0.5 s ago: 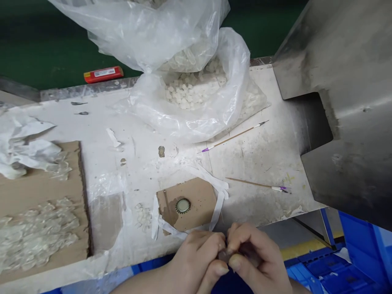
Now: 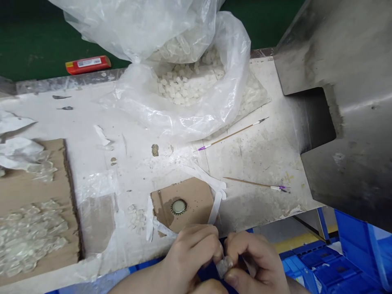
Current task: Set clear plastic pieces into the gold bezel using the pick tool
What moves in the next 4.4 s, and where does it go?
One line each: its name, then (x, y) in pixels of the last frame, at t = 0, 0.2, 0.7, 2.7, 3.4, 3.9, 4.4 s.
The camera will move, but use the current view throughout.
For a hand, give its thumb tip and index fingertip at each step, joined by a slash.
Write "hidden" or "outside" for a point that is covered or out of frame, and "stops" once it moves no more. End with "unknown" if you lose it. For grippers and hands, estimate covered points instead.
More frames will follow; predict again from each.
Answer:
small clear plastic piece: (224, 265) (224, 268) (225, 264) (224, 275) (224, 267) (223, 267) (229, 273)
left hand: outside/(214, 275) (224, 290)/(217, 287) (220, 270)/(218, 287) (216, 284)/(218, 292) (221, 274)/(217, 285) (220, 271)/(215, 285) outside/(217, 290)
right hand: (227, 279)/(234, 278) (221, 285)/(236, 278) (220, 275)/(233, 279) unknown

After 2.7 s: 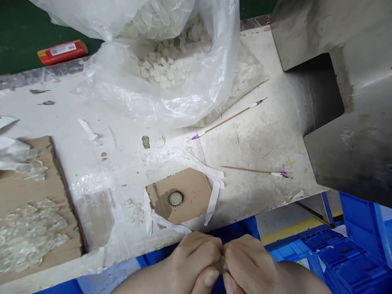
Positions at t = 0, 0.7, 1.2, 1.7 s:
small clear plastic piece: (222, 264) (222, 256) (222, 256) (228, 262)
left hand: (212, 275)/(217, 281) (218, 263)/(216, 274) (217, 261)/(214, 274) outside/(215, 279)

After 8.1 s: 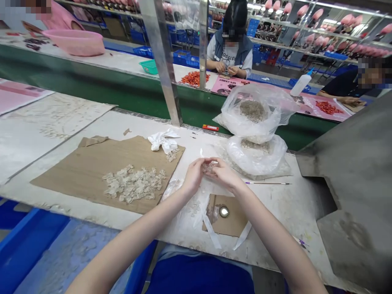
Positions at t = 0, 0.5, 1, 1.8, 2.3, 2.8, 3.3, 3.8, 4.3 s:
handful of tiny clear plastic pieces: (208, 169) (283, 211) (270, 219) (279, 216) stops
wooden pick tool with purple tip: (295, 238) (295, 238) (295, 238) (295, 238) (295, 238) (282, 228) (272, 225) (273, 227) (293, 224)
left hand: (207, 153)/(207, 152) (293, 197)/(288, 192) (283, 221)/(277, 221) (261, 209)/(260, 211) (188, 212)/(189, 214) (195, 223)/(193, 220) (187, 224)/(191, 226) (206, 223)/(212, 226) (206, 231)/(212, 230)
right hand: (207, 159)/(207, 157) (282, 210)/(282, 200) (285, 218)/(283, 214) unknown

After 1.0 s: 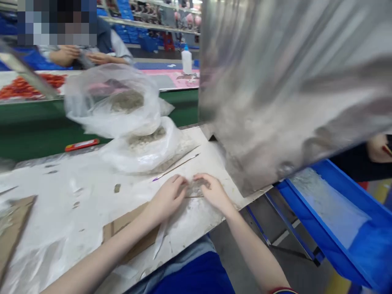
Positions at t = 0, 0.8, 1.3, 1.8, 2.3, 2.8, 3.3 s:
handful of tiny clear plastic pieces: (194, 188) (200, 180) stops
wooden pick tool with purple tip: (197, 197) (197, 197) (197, 197) (193, 190) (184, 195) (192, 194) (173, 186)
left hand: (190, 185)/(188, 188) (123, 199)/(132, 200) (39, 274)/(52, 273) (74, 271)/(83, 266) (55, 287)/(70, 280) (67, 267)/(89, 258) (83, 271)/(83, 266)

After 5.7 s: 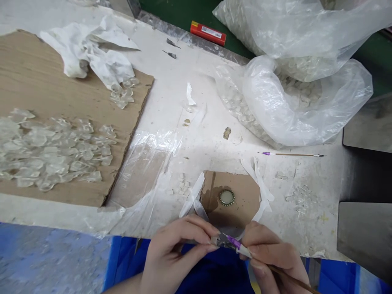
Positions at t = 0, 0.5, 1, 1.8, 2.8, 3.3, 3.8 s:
wooden pick tool with purple tip: (277, 269) (272, 271) hidden hidden (279, 262) (283, 245) hidden
left hand: (219, 239)/(212, 250) (216, 244)/(220, 245) (216, 235)/(219, 239) (214, 237)/(208, 236) (217, 240)/(211, 236) (214, 233)/(210, 231) (214, 231)/(207, 233)
right hand: (256, 263)/(244, 264) (247, 260)/(241, 262) unknown

